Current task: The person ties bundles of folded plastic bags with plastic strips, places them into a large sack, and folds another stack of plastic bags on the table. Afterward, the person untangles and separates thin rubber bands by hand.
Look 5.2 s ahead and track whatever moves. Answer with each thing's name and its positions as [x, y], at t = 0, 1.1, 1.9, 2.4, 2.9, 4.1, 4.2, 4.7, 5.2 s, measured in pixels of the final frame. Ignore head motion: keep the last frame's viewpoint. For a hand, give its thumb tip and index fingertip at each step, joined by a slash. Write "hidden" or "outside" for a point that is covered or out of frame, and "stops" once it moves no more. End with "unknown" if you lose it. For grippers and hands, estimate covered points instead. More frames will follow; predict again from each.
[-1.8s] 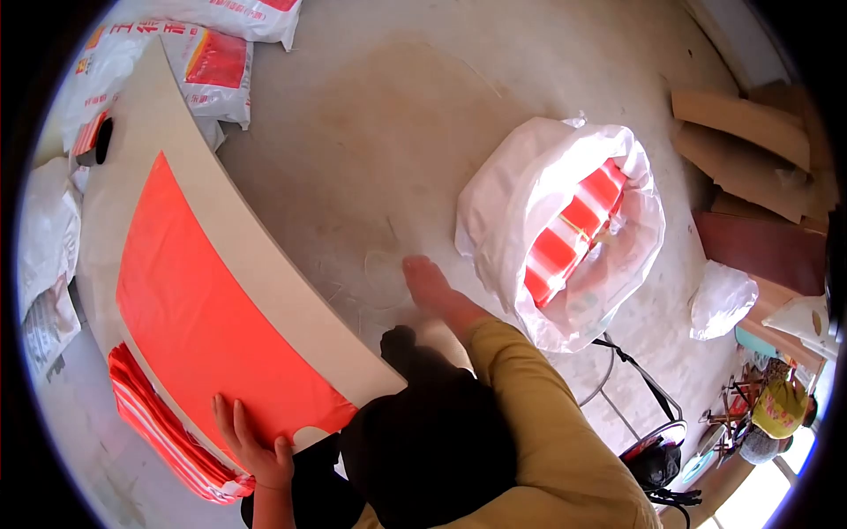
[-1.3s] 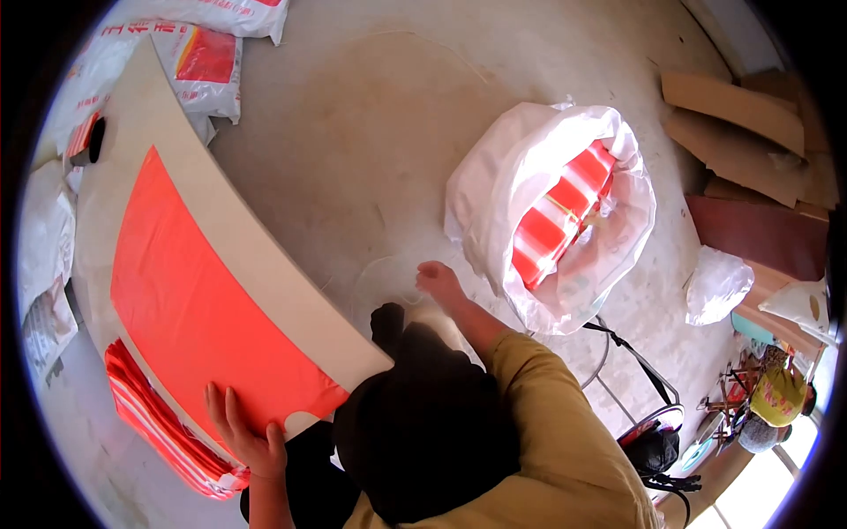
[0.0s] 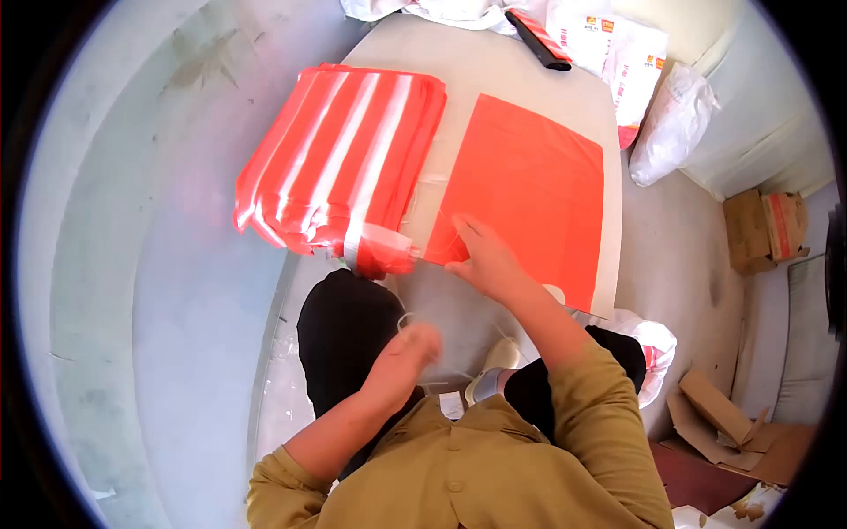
bunch of thin pale yellow plastic strips: [410, 324] [401, 296] [347, 300] [314, 290] [317, 298] [318, 286] [319, 286] [326, 296] [325, 324]
left hand: [427, 332]/[433, 349] [414, 297]/[427, 300] [338, 295]/[347, 286] [290, 302]/[296, 309] [304, 300]/[308, 310] [285, 306]/[302, 310] [284, 308]/[308, 315] [317, 311]/[318, 305] [323, 319]/[324, 316]
right hand: [453, 255]/[452, 225] [433, 356]/[429, 349] [485, 326]/[482, 324] [488, 302]/[488, 303] [488, 315]/[485, 315] [494, 308]/[495, 300] [491, 307]/[493, 300] [494, 318]/[493, 308] [495, 320]/[493, 311]

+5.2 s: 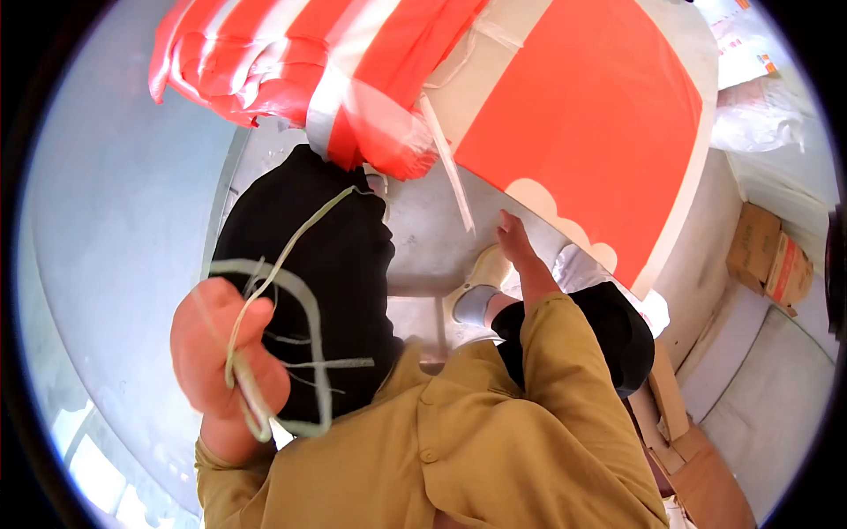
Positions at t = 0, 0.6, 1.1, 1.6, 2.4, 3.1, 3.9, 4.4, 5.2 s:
bunch of thin pale yellow plastic strips: [249, 364] [228, 300] [304, 355] [513, 378] [98, 314] [244, 264] [249, 232] [264, 231] [278, 293]
left hand: [246, 324]/[250, 302] [197, 278]/[230, 327] [304, 315]/[312, 314] [503, 391]/[498, 402] [108, 315]/[113, 319] [249, 276]/[250, 274] [239, 243]/[238, 236] [272, 246]/[277, 245] [278, 278]/[281, 289]
right hand: [499, 228]/[498, 215] [483, 215]/[485, 208] [471, 253]/[461, 237] [586, 447]/[551, 437] [578, 245]/[574, 211] [531, 173]/[531, 130] [519, 170]/[538, 131] [520, 171]/[535, 130] [530, 171]/[530, 130]

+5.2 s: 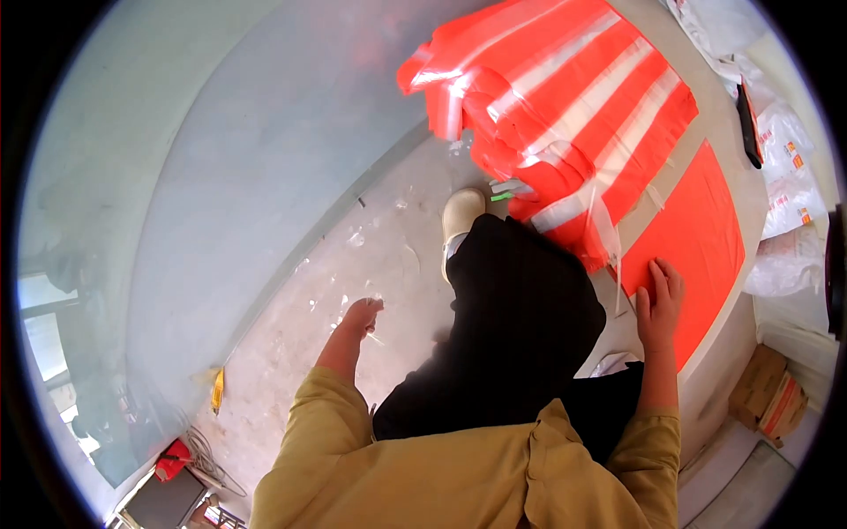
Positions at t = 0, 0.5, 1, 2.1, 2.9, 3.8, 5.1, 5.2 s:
bunch of thin pale yellow plastic strips: [375, 312] [325, 283] [300, 383] [418, 349] [517, 412] [654, 458] [643, 462] [645, 463]
left hand: [381, 299]/[378, 310] [337, 276]/[331, 304] [281, 383]/[293, 401] [428, 412]/[393, 335] [498, 399]/[488, 401] [649, 459]/[642, 456] [643, 457]/[633, 461] [642, 458]/[633, 463]
right hand: [645, 289]/[654, 264] [667, 293]/[675, 267] [345, 414]/[363, 270] [440, 373]/[455, 361] [565, 426]/[567, 419] [683, 452]/[680, 440] [660, 461]/[653, 458] [658, 462]/[652, 459]

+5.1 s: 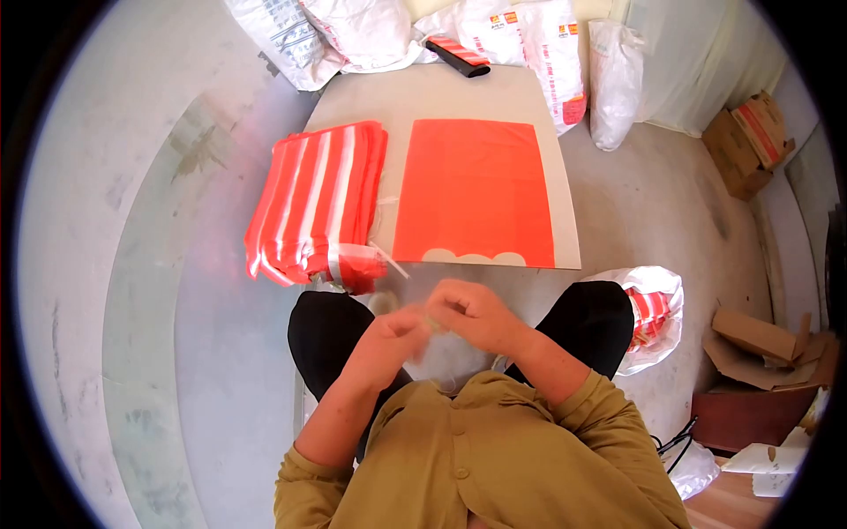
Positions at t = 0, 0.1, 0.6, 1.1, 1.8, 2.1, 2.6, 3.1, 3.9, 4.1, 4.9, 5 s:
bunch of thin pale yellow plastic strips: [431, 327] [434, 326] [423, 322] [428, 312] [426, 309] [423, 307] [426, 309] [428, 307] [421, 300] [412, 296] [426, 326] [429, 320]
left hand: [427, 325]/[438, 334] [427, 325]/[437, 336] [415, 307]/[432, 318] [418, 304]/[433, 315] [422, 308]/[423, 324] [416, 306]/[428, 320] [419, 304]/[433, 304] [429, 314]/[429, 302] [416, 302]/[415, 303] [407, 298]/[407, 298] [420, 329]/[421, 331] [421, 324]/[423, 327]
right hand: [433, 313]/[431, 317] [433, 314]/[429, 318] [432, 307]/[426, 307] [434, 305]/[430, 303] [434, 318]/[432, 315] [433, 315]/[433, 316] [436, 307]/[439, 308] [440, 303]/[442, 305] [425, 313]/[423, 297] [432, 309]/[430, 302] [434, 301]/[437, 304] [432, 304]/[434, 312]

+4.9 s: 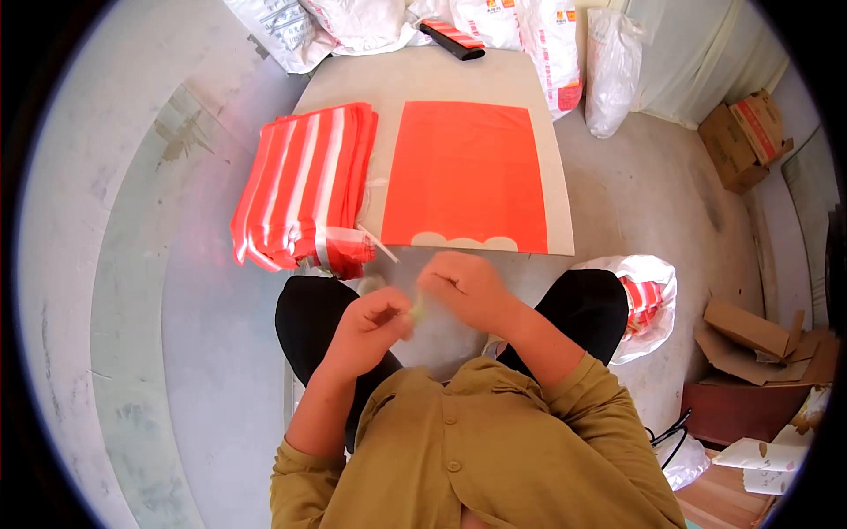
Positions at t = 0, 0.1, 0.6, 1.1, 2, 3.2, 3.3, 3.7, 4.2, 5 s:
bunch of thin pale yellow plastic strips: [416, 312] [418, 306] [392, 288] [407, 300] [410, 301] [415, 295] [411, 299] [405, 297] [409, 299] [422, 306]
left hand: [409, 315]/[410, 318] [410, 311]/[412, 314] [389, 290]/[391, 290] [403, 300]/[407, 302] [399, 298]/[404, 301] [407, 304]/[409, 302] [404, 303]/[406, 300] [398, 299]/[401, 298] [401, 303]/[404, 297] [419, 314]/[418, 306]
right hand: [423, 286]/[427, 289] [422, 289]/[424, 297] [434, 294]/[434, 270] [413, 312]/[409, 291] [430, 301]/[438, 310] [425, 301]/[415, 286] [428, 303]/[420, 292] [440, 294]/[445, 307] [436, 296]/[431, 295] [422, 294]/[418, 294]

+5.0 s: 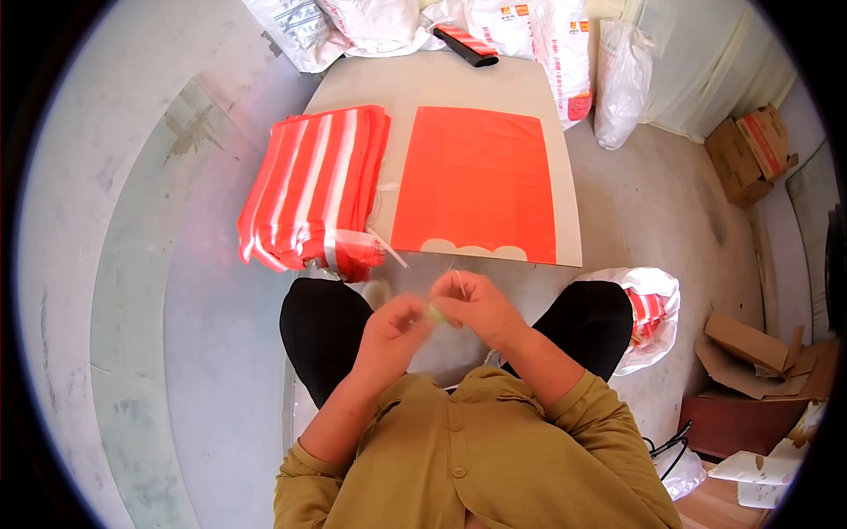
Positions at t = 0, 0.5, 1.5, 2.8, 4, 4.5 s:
bunch of thin pale yellow plastic strips: [434, 313] [423, 304] [421, 305] [422, 298] [430, 307] [432, 307]
left hand: [431, 321]/[430, 314] [420, 307]/[416, 303] [418, 309]/[419, 304] [421, 304]/[422, 300] [427, 310]/[422, 308] [426, 313]/[420, 313]
right hand: [435, 302]/[431, 301] [430, 309]/[430, 298] [433, 306]/[433, 302] [440, 304]/[441, 294] [441, 311]/[444, 291] [447, 310]/[450, 292]

